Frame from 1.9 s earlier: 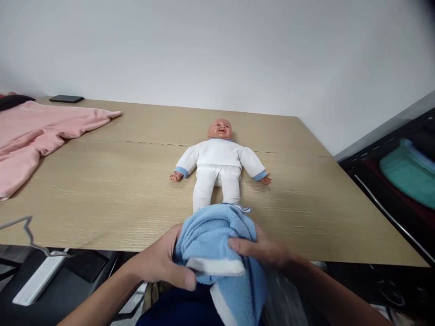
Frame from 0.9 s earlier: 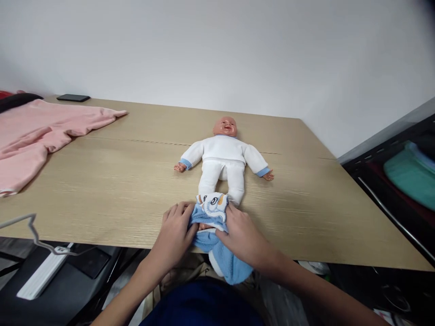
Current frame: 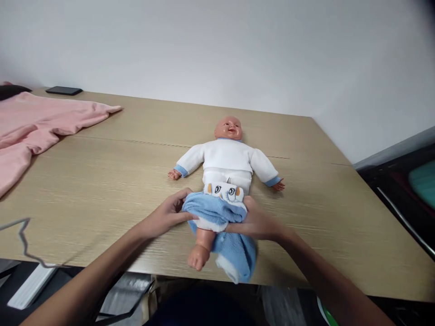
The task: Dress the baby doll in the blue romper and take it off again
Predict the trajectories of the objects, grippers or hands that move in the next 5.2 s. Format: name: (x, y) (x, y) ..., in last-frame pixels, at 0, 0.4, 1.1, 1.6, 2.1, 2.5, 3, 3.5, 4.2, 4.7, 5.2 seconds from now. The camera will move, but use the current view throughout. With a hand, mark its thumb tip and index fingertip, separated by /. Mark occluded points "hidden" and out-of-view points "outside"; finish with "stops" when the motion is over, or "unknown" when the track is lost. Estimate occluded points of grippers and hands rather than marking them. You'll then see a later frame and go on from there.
blue baby romper: (221, 220) (218, 229) (232, 235) (244, 244) (245, 252) (241, 243) (248, 237) (251, 250) (248, 241) (246, 224) (247, 226)
left hand: (201, 216)/(196, 208) (187, 196)/(187, 203) (217, 208)/(221, 185) (253, 221)/(253, 222) (228, 257)/(228, 241) (243, 240)/(251, 239) (239, 247)/(228, 237) (238, 242)/(244, 232) (244, 248)/(259, 228) (247, 242)/(250, 219) (254, 246)/(243, 221)
right hand: (217, 227)/(212, 209) (242, 222)/(244, 226) (256, 226)/(258, 229) (265, 269)/(249, 246) (264, 272)/(249, 255) (260, 281)/(238, 257) (248, 242)/(246, 229) (251, 265)/(252, 267) (247, 253)/(253, 241) (260, 238)/(262, 223) unknown

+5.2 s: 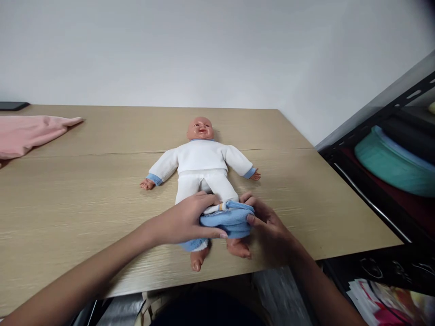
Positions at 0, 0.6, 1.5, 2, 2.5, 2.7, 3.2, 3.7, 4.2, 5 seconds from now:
blue baby romper: (224, 220) (215, 224) (206, 186) (208, 190) (209, 191) (210, 197) (203, 191) (207, 189) stops
baby doll in white clothes: (202, 170) (202, 170) (205, 170) (206, 172) (206, 174) (207, 178) (202, 174) stops
left hand: (230, 238)/(221, 216) (187, 234)/(183, 233) (191, 165)/(191, 167) (186, 194)/(189, 182) (187, 185)/(192, 178) (179, 186)/(191, 179) (181, 162)/(179, 166) (187, 161)/(183, 168) (181, 180)/(184, 170) (178, 163)/(179, 163)

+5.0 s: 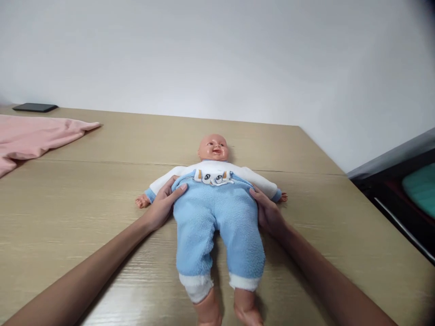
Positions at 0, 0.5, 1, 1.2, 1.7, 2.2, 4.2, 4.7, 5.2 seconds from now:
blue baby romper: (217, 216) (211, 215) (195, 215) (191, 215) (195, 212) (199, 212) (215, 219) stops
left hand: (188, 184)/(189, 182) (175, 178)/(178, 181) (172, 182)/(174, 185) (171, 181)/(173, 182) (168, 192)/(170, 192) (170, 163)/(172, 169) unknown
right hand: (249, 188)/(242, 186) (252, 192)/(255, 182) (170, 175)/(163, 170) (169, 183)/(159, 184) (187, 171)/(173, 164) (179, 163)/(182, 171) (207, 168)/(210, 172) (238, 181)/(236, 182) (267, 201)/(264, 180)

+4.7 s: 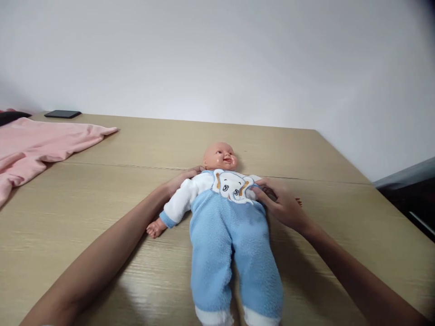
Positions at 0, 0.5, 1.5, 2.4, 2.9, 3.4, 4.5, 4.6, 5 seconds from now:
left hand: (206, 178)/(208, 176) (223, 166)/(225, 166) (272, 199)/(274, 202) (257, 180)/(248, 178) (246, 174)/(247, 172) (241, 174)/(246, 172) (217, 215)/(224, 199) (215, 218)/(222, 201) (215, 238)/(218, 211)
right hand: (252, 190)/(250, 190) (283, 211)/(280, 188) (256, 192)/(257, 189) (266, 185)/(265, 187) unknown

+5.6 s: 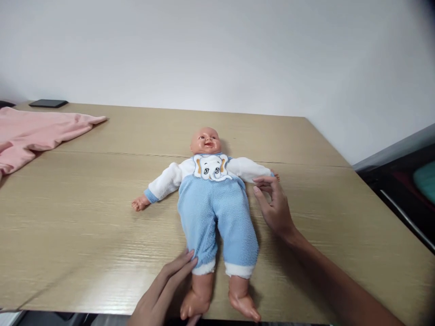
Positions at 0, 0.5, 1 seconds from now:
blue baby romper: (215, 209) (209, 201) (209, 201)
left hand: (188, 303)/(194, 261) (167, 294)/(173, 263) (211, 212)/(207, 177)
right hand: (255, 187)/(255, 182) (261, 186)/(261, 171) (248, 166)/(259, 149)

